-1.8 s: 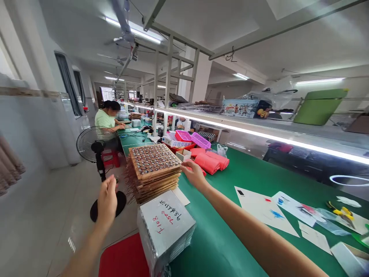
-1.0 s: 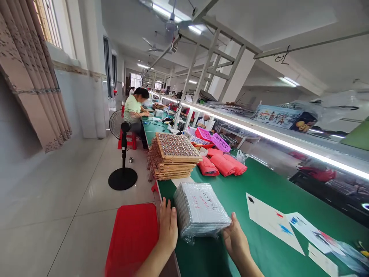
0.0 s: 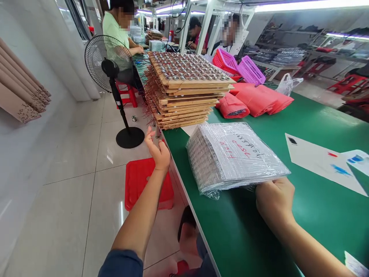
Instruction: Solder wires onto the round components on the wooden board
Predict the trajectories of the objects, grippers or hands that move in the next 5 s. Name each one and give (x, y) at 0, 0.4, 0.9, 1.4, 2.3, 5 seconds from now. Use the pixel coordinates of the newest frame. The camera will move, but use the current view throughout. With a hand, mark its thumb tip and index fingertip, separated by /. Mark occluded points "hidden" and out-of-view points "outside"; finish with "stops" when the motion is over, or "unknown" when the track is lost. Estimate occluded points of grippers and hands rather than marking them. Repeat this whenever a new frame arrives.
left hand: (160, 142)/(157, 133) (159, 138)/(154, 126) (160, 121)/(158, 120) (161, 109)/(151, 111) (161, 108)/(153, 102) outside

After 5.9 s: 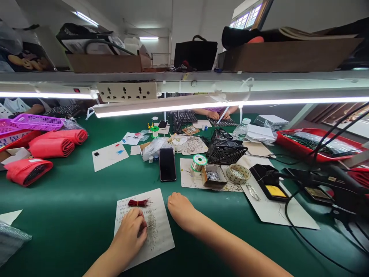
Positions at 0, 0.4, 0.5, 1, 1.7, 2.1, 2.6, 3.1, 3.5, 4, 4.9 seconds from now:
single thin red wire: (149, 219) (152, 213) (154, 209) (156, 206) (155, 205) hidden hidden hidden hidden hidden hidden
left hand: (144, 228)/(145, 232) (151, 215)/(149, 221) (155, 210)/(152, 217) (161, 207)/(159, 214) (161, 207)/(158, 215) (161, 209)/(157, 213) (161, 222)/(153, 223) (137, 204)/(141, 201) (136, 204)/(143, 204) stops
right hand: (168, 212)/(170, 210) (178, 210)/(177, 210) (175, 211)/(175, 211) (159, 211)/(162, 212) (158, 210)/(160, 213) (162, 210)/(163, 212) (161, 232)/(149, 224) (163, 207)/(157, 212) (150, 203)/(146, 206) (149, 206)/(146, 209) (147, 203)/(145, 207)

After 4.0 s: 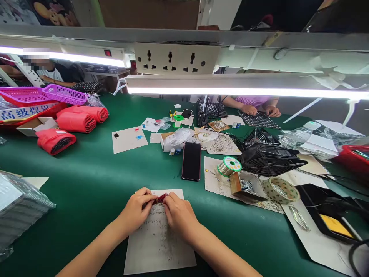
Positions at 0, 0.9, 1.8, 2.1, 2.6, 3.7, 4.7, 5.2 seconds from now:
bundle of red wires: (160, 199) (158, 199) (157, 199) (157, 200) (153, 202) (158, 202) (158, 202) (164, 207)
left hand: (153, 199)/(161, 199) (152, 199)/(160, 199) (153, 200)/(159, 201) (153, 202)/(159, 201) (150, 207)/(155, 198) (149, 219)/(149, 192) (152, 217)/(151, 193) (157, 209)/(161, 210)
right hand: (166, 204)/(164, 206) (165, 200)/(163, 203) (165, 205)/(160, 205) (165, 202)/(162, 204) (162, 203)/(157, 198) (175, 217)/(169, 190) (179, 212)/(174, 185) (174, 207)/(166, 199)

